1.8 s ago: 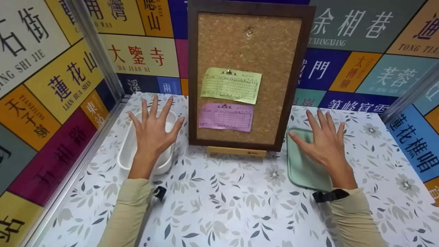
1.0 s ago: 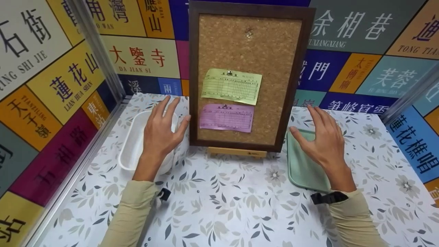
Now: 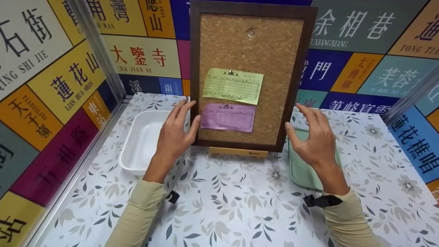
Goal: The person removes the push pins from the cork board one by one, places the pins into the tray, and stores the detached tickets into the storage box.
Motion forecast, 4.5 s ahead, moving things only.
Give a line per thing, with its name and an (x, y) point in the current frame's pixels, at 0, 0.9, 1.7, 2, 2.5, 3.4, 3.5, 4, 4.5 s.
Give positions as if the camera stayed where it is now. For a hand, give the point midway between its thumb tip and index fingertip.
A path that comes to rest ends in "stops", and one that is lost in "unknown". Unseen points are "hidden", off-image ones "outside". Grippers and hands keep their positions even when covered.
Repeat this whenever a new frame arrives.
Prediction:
right hand: (296, 112) (266, 115) (246, 114) (240, 112) (233, 106) (231, 105) stops

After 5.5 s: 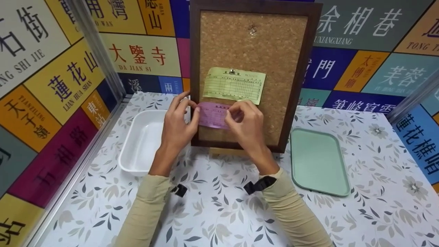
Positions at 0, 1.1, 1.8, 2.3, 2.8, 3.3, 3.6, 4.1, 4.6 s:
pink paper ticket: (220, 116) (216, 112) (209, 109) (207, 110) (201, 110) (190, 119) (186, 120) (177, 123) (169, 128)
small metal push pin: (228, 110) (254, 122) (277, 128) (289, 132) (298, 134) (300, 132) (301, 132) (303, 134) (303, 138)
left hand: (201, 105) (193, 100) (185, 97) (184, 96) (180, 95) (176, 93) (172, 93) (165, 95) (159, 99)
right hand: (234, 109) (260, 120) (282, 125) (294, 130) (303, 131) (306, 130) (307, 130) (309, 132) (308, 135)

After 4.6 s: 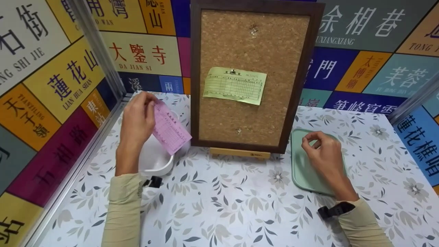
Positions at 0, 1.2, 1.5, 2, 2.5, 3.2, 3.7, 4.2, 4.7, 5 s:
pink paper ticket: (169, 128) (143, 144) (147, 148) (154, 148) (151, 154) stops
small metal push pin: (304, 139) (301, 151) stops
left hand: (159, 98) (151, 113) (157, 119) (165, 124) (169, 123) (177, 114) (188, 107) (201, 96) (207, 92) (209, 91)
right hand: (309, 136) (307, 148) (307, 151) (308, 152) (309, 151) (308, 147) (311, 131) (304, 113) (292, 99) (282, 95)

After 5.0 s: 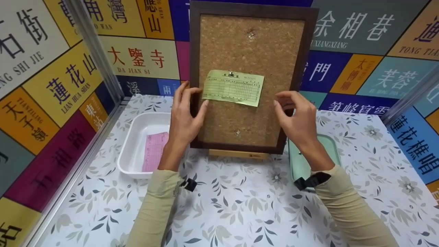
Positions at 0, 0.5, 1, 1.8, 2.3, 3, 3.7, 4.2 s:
right hand: (279, 96) (266, 90) (249, 83) (238, 75) (237, 73) (236, 73) (235, 76) (236, 78)

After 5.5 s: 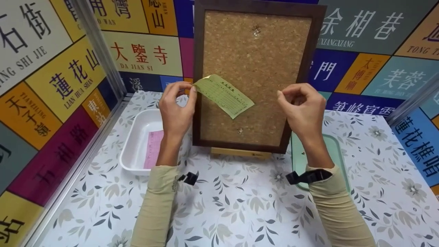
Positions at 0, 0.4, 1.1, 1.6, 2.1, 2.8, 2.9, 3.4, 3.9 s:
yellow-green paper ticket: (224, 95) (221, 94) (213, 100) (209, 104) (197, 112) (180, 118) (178, 118) (172, 121) (167, 126)
small metal push pin: (279, 92) (290, 102) (309, 121) (311, 129) (312, 133) (314, 134) (314, 134) (312, 137) (312, 141)
left hand: (198, 85) (194, 84) (193, 84) (190, 87) (179, 93) (169, 92) (167, 91) (162, 93) (161, 97)
right hand: (285, 90) (297, 101) (315, 119) (317, 128) (318, 131) (320, 132) (319, 132) (317, 135) (316, 138)

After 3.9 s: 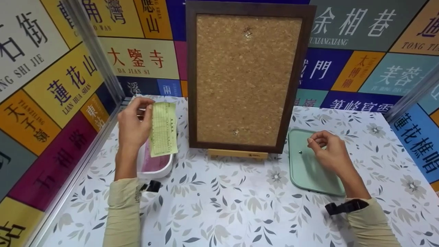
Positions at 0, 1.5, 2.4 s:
yellow-green paper ticket: (163, 129) (156, 142) (157, 148)
small metal push pin: (309, 140) (305, 154) (305, 157)
left hand: (157, 101) (155, 115) (157, 123)
right hand: (313, 137) (313, 154) (311, 155)

